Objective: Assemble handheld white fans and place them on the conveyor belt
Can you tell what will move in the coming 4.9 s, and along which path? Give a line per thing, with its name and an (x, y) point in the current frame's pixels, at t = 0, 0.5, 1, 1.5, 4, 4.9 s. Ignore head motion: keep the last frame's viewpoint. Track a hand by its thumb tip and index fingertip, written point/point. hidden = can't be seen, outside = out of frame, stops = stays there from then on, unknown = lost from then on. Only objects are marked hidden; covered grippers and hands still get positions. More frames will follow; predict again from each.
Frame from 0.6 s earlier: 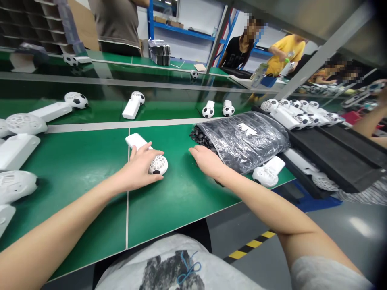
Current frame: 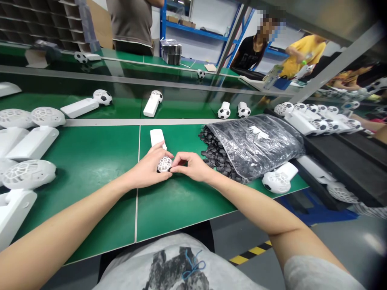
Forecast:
white handheld soccer-ball fan: (161, 151) (164, 152) (163, 158) (165, 158) (194, 107) (194, 107)
white handheld soccer-ball fan: (281, 178) (281, 178) (281, 178) (281, 178) (207, 141) (149, 165)
left hand: (171, 173)/(174, 161) (172, 178)/(174, 161) (152, 176)/(164, 158) (151, 176)/(164, 159) (226, 170)/(229, 137) (169, 171)/(162, 149)
right hand: (171, 171)/(175, 169) (202, 150)/(202, 149) (189, 162)/(183, 162) (177, 168)/(175, 169) unknown

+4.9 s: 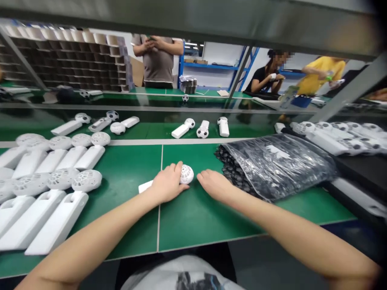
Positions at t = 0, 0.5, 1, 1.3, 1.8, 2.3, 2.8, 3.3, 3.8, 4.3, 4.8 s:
white handheld soccer-ball fan: (169, 180) (173, 183) (177, 179) (178, 180) (169, 172) (170, 171) (171, 170) (172, 171) (183, 171) (182, 170) (186, 171)
small black pentagon piece: hidden (192, 184) (190, 183) (189, 186) (179, 182) (179, 181) (178, 178) (176, 180) hidden hidden hidden
left hand: (188, 186)/(182, 165) (189, 190)/(186, 165) (192, 186)/(188, 168) (188, 187)/(187, 168) (176, 179)/(187, 165) (194, 186)/(187, 168) (193, 187)/(188, 169) (192, 189)/(189, 170) (184, 194)/(193, 175) (193, 191)/(193, 177) (193, 194)/(193, 178)
right hand: (204, 180)/(201, 183) (192, 187)/(193, 189) (190, 184)/(190, 170) (208, 175)/(207, 174) (218, 175)/(215, 175) (193, 181)/(193, 180) (191, 184)/(194, 174) (206, 175)/(207, 176) (211, 180)/(206, 180) (192, 186)/(193, 186) (218, 176)/(217, 178)

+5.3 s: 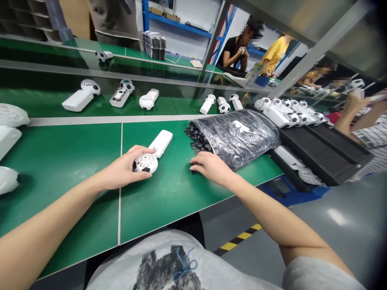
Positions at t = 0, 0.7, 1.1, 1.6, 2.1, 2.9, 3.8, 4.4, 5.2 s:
white handheld soccer-ball fan: (153, 153) (154, 155) (156, 156) (156, 158) (158, 156) (105, 89) (104, 96) stops
white handheld soccer-ball fan: (149, 98) (149, 98) (149, 98) (149, 98) (149, 98) (149, 98) (154, 133) (123, 157) (126, 179)
left hand: (151, 174)/(155, 154) (145, 175)/(155, 155) (147, 174)/(155, 156) (145, 175)/(155, 157) (151, 172)/(154, 157) (113, 103)/(99, 91) (159, 146)/(170, 127) (138, 161)/(128, 153) (140, 178)/(149, 154)
right hand: (190, 166)/(189, 164) (194, 174)/(192, 170) (185, 173)/(184, 174) (157, 169)/(150, 171) (151, 169)/(151, 168) (188, 106)/(192, 103) (178, 162)/(161, 142) (192, 163)/(191, 158) (184, 154)/(178, 153)

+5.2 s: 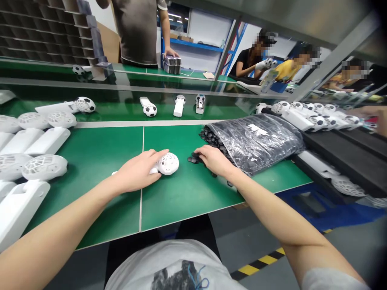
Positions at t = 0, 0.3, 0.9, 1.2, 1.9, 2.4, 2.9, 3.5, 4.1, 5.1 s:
white handheld soccer-ball fan: (152, 168) (155, 167) (157, 168) (157, 167) (158, 166) (161, 166) (149, 161) (150, 159) (149, 158) (157, 156)
small black pentagon piece: (196, 155) (188, 162) (174, 170) (171, 171) (171, 170) (172, 173) (162, 171) (159, 171) (158, 170) hidden
small black pentagon piece: hidden hidden hidden hidden hidden hidden (194, 153) (183, 166) (173, 171) (169, 174)
left hand: (161, 172)/(168, 151) (165, 172)/(170, 152) (171, 177)/(170, 153) (171, 173)/(170, 155) (171, 173)/(169, 154) (169, 174)/(172, 155) (155, 166)/(172, 153) (156, 171)/(171, 153) (174, 175)/(170, 154) (175, 175)/(172, 154)
right hand: (200, 155)/(194, 154) (191, 163)/(185, 161) (177, 173)/(174, 174) (173, 172)/(177, 172) (173, 171)/(177, 158) (192, 153)/(193, 152) (196, 156)/(200, 159) (185, 167)/(178, 164) (175, 172)/(174, 172) (193, 159)/(194, 158)

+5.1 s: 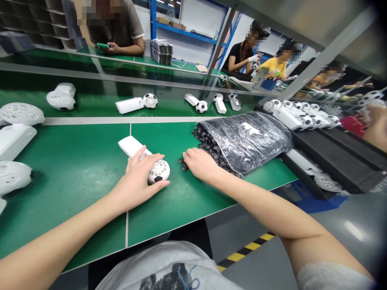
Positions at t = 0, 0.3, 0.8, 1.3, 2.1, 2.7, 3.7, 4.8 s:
white handheld soccer-ball fan: (145, 160) (146, 160) (149, 158) (152, 156) (148, 154) (149, 156) (96, 98) (120, 107)
white handheld soccer-ball fan: (62, 97) (62, 97) (62, 97) (62, 97) (62, 97) (62, 97) (62, 97) (129, 174)
small black pentagon piece: (158, 179) (150, 180) hidden hidden hidden hidden hidden hidden
small black pentagon piece: hidden (174, 164) (163, 176) (152, 178) (138, 173) (138, 173) hidden hidden
left hand: (165, 180)/(163, 156) (161, 185)/(165, 161) (163, 179)/(166, 168) (154, 183)/(164, 165) (140, 176)/(150, 157) (149, 179)/(154, 159) (124, 102)/(113, 89) (159, 178)/(153, 151)
right hand: (185, 160)/(186, 159) (177, 163)/(173, 164) (164, 174)/(169, 172) (181, 163)/(180, 164) (167, 167)/(164, 165) (156, 170)/(154, 171) (187, 172)/(181, 169) (185, 168)/(181, 169)

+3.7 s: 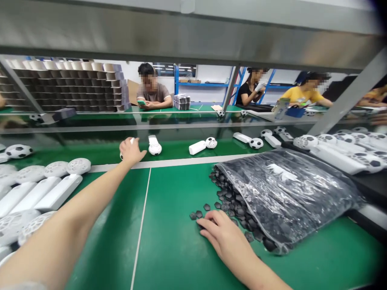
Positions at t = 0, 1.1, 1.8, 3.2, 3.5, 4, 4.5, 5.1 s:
white handheld soccer-ball fan: (128, 148) (140, 166) stops
white handheld soccer-ball fan: (154, 145) (143, 226) (142, 227) (143, 226) (143, 227) (142, 220) (144, 218) (149, 215)
small black pentagon piece: hidden hidden (183, 211) (165, 231) (165, 229) (158, 233) (156, 233) (149, 233)
left hand: (149, 149)/(142, 139) (171, 238)/(168, 199) (164, 230)/(166, 196) (167, 232)/(167, 202) (166, 230)/(167, 204) (153, 225)/(171, 206) (162, 242)/(172, 206) (166, 242)/(171, 210)
right hand: (205, 229)/(198, 224) (202, 226)/(197, 225) (185, 214)/(185, 213) (166, 230)/(166, 219) (167, 224)/(168, 205) (204, 208)/(208, 207) (172, 239)/(168, 245) (185, 208)/(186, 204)

